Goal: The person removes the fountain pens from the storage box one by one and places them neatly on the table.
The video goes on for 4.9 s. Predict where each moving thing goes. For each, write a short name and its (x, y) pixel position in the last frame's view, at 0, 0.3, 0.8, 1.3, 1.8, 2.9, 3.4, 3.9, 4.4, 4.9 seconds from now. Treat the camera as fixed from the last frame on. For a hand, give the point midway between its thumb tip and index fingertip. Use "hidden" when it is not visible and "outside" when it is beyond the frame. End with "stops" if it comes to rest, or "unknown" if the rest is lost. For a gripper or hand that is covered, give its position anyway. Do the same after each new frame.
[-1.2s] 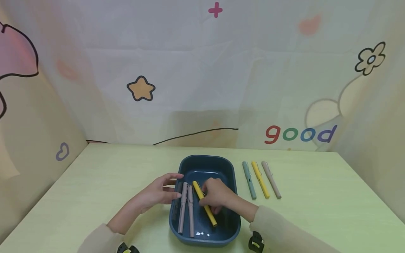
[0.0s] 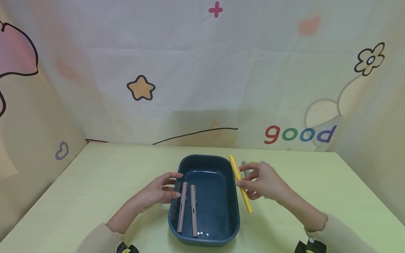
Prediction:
yellow fountain pen: (240, 183) (253, 192) (264, 214) (265, 227) (265, 231) (262, 232) (263, 232) (262, 230) (261, 227) (261, 227)
right hand: (237, 174) (248, 182) (257, 201) (259, 214) (258, 217) (256, 218) (258, 218) (259, 216) (262, 201) (246, 182)

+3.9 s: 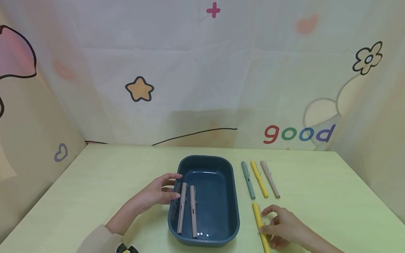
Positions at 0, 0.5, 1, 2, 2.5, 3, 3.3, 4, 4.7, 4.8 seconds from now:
gray fountain pen: (194, 212) (194, 212) (194, 212) (194, 212) (194, 211) (194, 211) (195, 211) (196, 211) (200, 196) (201, 195)
right hand: (258, 216) (262, 201) (245, 182) (200, 188) (196, 194) (195, 199) (195, 203) (195, 204) (200, 187) (201, 185)

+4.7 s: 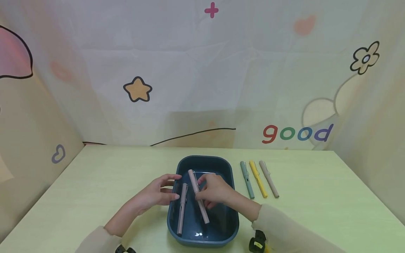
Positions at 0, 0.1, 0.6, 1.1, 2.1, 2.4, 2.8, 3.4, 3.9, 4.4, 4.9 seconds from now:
gray fountain pen: (199, 196) (200, 196) (204, 191) (221, 185) (271, 203) (273, 210) (278, 223) (280, 229) stops
right hand: (199, 187) (200, 185) (203, 180) (219, 172) (264, 190) (267, 197) (270, 208) (274, 214) stops

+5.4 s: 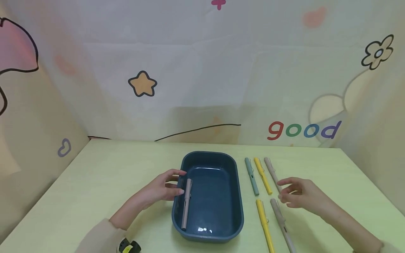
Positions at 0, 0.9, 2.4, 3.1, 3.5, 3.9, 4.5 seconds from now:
gray fountain pen: (187, 204) (187, 204) (186, 206) (186, 208) (185, 206) (186, 204) (200, 194)
right hand: (274, 186) (225, 171) (189, 192) (190, 195) (189, 194) (188, 195) (201, 183)

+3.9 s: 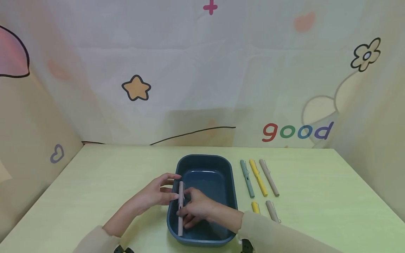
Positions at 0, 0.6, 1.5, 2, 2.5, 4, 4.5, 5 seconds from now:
gray fountain pen: (181, 208) (195, 197) (226, 182) (249, 186) (272, 194) hidden hidden (297, 228)
right hand: (183, 198) (196, 186) (225, 173) (245, 176) (268, 183) unknown

